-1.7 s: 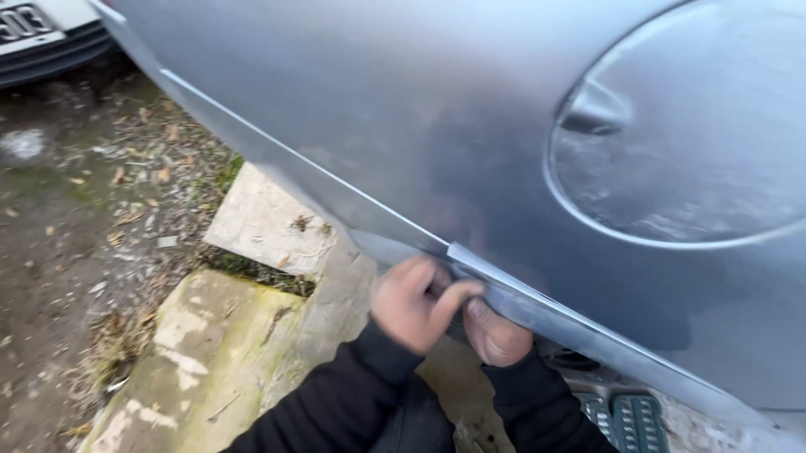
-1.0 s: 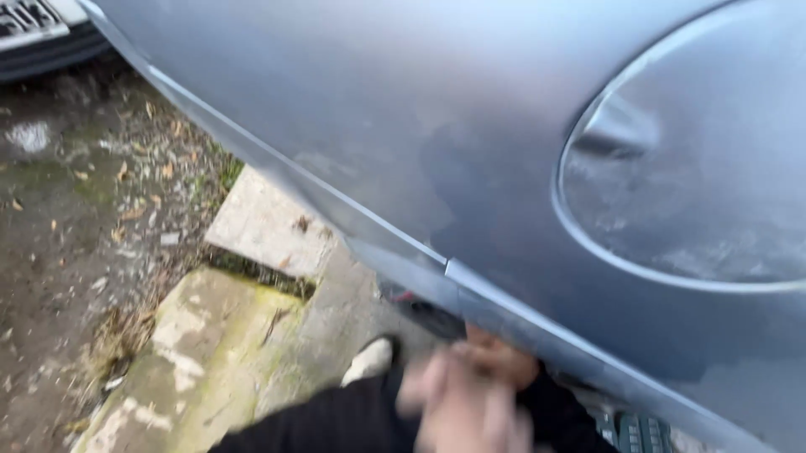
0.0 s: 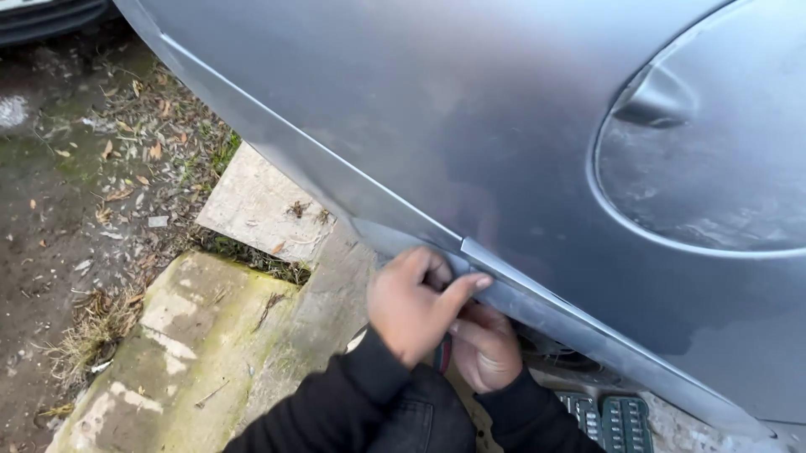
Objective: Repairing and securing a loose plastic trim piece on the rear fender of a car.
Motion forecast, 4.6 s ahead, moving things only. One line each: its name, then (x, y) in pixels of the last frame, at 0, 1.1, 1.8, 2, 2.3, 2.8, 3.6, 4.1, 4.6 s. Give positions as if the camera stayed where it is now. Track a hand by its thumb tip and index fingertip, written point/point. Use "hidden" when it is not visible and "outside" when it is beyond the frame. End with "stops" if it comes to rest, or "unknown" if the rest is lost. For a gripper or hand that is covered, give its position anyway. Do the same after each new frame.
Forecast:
ratchet wrench with green and red handle: (443, 352) (427, 329) (384, 299) (387, 291) (380, 283) (378, 280) (378, 285) hidden hidden
silver plastic fender trim: (598, 342) (584, 342) (584, 342) (581, 347) (575, 345) stops
left hand: (481, 277)/(437, 289) (430, 341)/(416, 327) (387, 310)/(394, 302) (389, 292)/(397, 285) (391, 287)/(403, 276) (393, 289)/(401, 276) (392, 290)/(397, 281) (389, 282)/(391, 275) (389, 268)/(393, 262)
right hand: (456, 322)/(453, 283) (489, 330)/(488, 312) (473, 322)/(477, 288) (468, 301)/(480, 279) (460, 298)/(474, 272) (462, 306)/(471, 277) (453, 300)/(470, 267) (456, 299)/(470, 269) (458, 299)/(476, 273)

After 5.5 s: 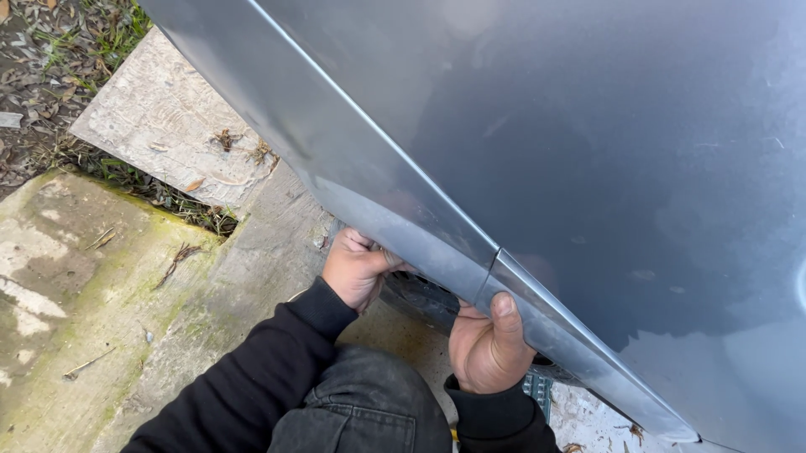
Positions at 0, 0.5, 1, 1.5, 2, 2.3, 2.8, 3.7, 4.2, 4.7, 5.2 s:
left hand: (404, 250)/(407, 237) (404, 255)/(408, 241) (409, 254)/(414, 241) (406, 235)/(409, 225) (417, 280)/(409, 272) (400, 245)/(400, 230) (406, 231)/(410, 226) (417, 242)/(421, 240) (422, 244)/(427, 240) (426, 235)/(430, 229) (437, 248)/(439, 241)
right hand: (504, 296)/(516, 265) (506, 298)/(518, 268) (507, 301)/(522, 273) (506, 300)/(519, 275) (510, 298)/(523, 265) (512, 298)/(525, 266) (526, 312)/(528, 280) (525, 327)/(521, 286) (534, 317)/(521, 279) (540, 321)/(526, 290) (541, 325)/(532, 283)

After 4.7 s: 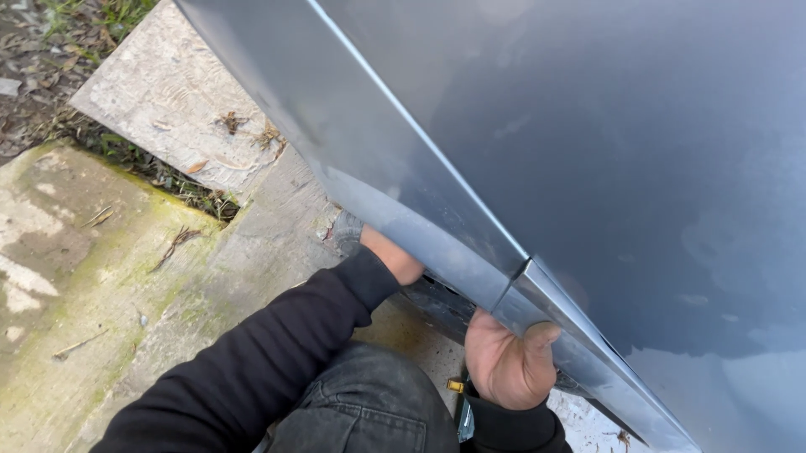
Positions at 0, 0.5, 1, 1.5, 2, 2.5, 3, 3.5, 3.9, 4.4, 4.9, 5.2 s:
left hand: (437, 233)/(441, 227) (446, 247)/(448, 240) (430, 255)/(435, 242) (433, 273)/(434, 250) (446, 241)/(451, 232) (429, 271)/(435, 249) (440, 264)/(438, 248) (438, 243)/(446, 236) (433, 254)/(436, 246) (440, 256)/(441, 240) (437, 241)/(440, 234) (434, 243)/(440, 234)
right hand: (555, 327)/(541, 295) (556, 332)/(549, 289) (556, 331)/(542, 292) (559, 335)/(550, 290) (555, 328)/(545, 288) (554, 330)/(548, 282) (561, 332)/(548, 288) (565, 343)/(550, 292) (564, 341)/(550, 288) (566, 337)/(553, 282) (566, 346)/(551, 293) (569, 344)/(556, 289)

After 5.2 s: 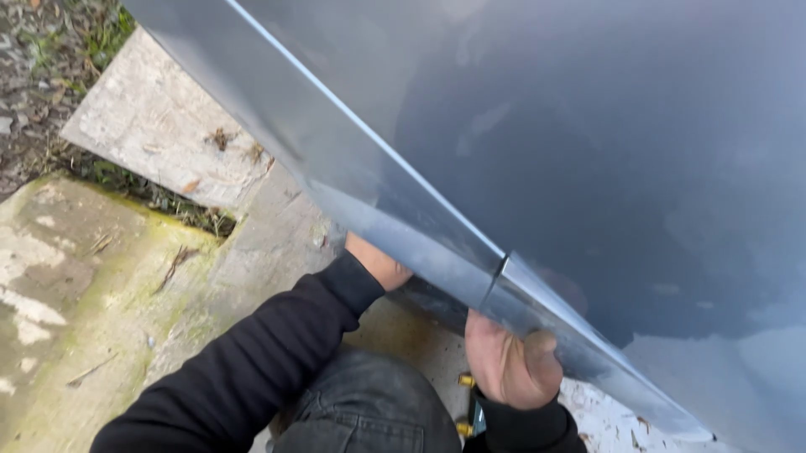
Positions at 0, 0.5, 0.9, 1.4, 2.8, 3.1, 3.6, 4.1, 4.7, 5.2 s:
left hand: (422, 242)/(427, 232) (427, 243)/(431, 237) (415, 265)/(414, 248) (430, 252)/(438, 241) (429, 248)/(432, 237) (408, 264)/(409, 250) (427, 249)/(433, 243) (429, 244)/(433, 234) (421, 253)/(425, 240) (429, 278)/(410, 252)
right hand: (554, 337)/(539, 283) (539, 323)/(535, 281) (543, 327)/(536, 286) stops

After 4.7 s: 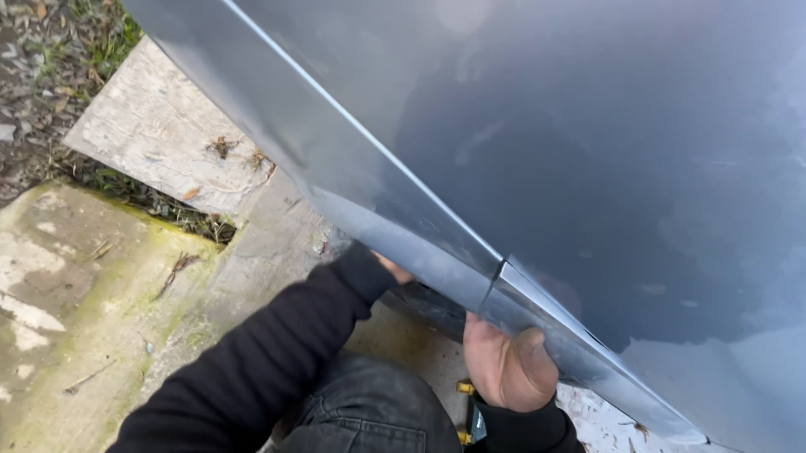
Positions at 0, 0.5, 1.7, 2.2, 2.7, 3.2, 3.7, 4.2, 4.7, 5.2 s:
ratchet wrench with green and red handle: hidden (409, 278) hidden (513, 344) (452, 289) (476, 361) (363, 317) (390, 348) (435, 392) (515, 426)
silver plastic fender trim: (587, 356) (589, 360) (595, 368) (594, 367) (601, 368) (605, 346) stops
left hand: (424, 259)/(429, 246) (432, 284)/(414, 258) (526, 297)/(489, 295) (530, 299)/(495, 296) (539, 299)/(496, 293) (419, 403)/(417, 361) (356, 343)/(347, 318) (361, 393)/(345, 354) (412, 412)/(405, 385) (491, 440)/(488, 427)
right hand: (538, 333)/(533, 288) (542, 335)/(544, 290) (551, 344)/(551, 284) (532, 358)/(541, 282) (441, 304)/(448, 273) (494, 406)/(506, 367) outside outside/(498, 424) outside/(476, 416) (528, 421)/(514, 410)

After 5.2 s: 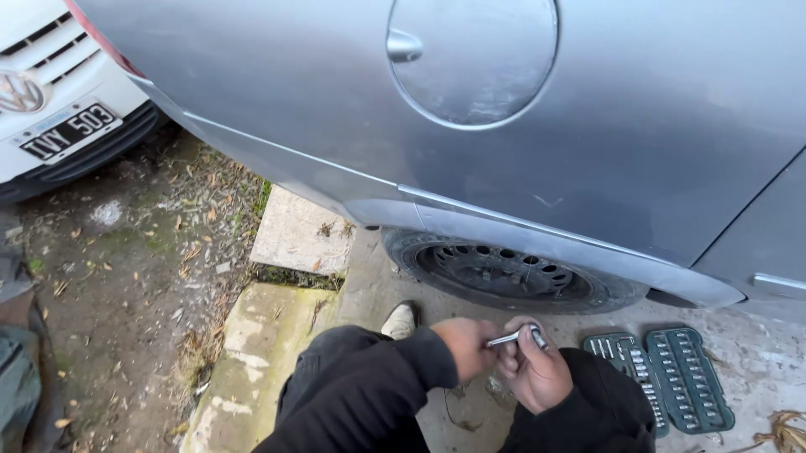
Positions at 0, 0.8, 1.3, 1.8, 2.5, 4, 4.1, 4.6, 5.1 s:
ratchet wrench with green and red handle: (510, 337) (500, 383) (444, 296) (387, 250) (381, 250) hidden hidden hidden hidden
silver plastic fender trim: (569, 248) (569, 248) (569, 248) (569, 248) (549, 260) (526, 260) stops
left hand: (485, 348)/(487, 343) (404, 211)/(410, 234) (445, 309)/(449, 301) (395, 255)/(398, 247) (387, 256)/(381, 240) (404, 244)/(409, 239) (402, 243)/(407, 239) stops
right hand: (524, 332)/(509, 327) (484, 358)/(482, 354) (467, 268)/(451, 262) (436, 256)/(430, 231) (416, 264)/(416, 223) (407, 242)/(404, 215) (408, 238)/(403, 213) (405, 247)/(399, 216) (411, 245)/(407, 220)

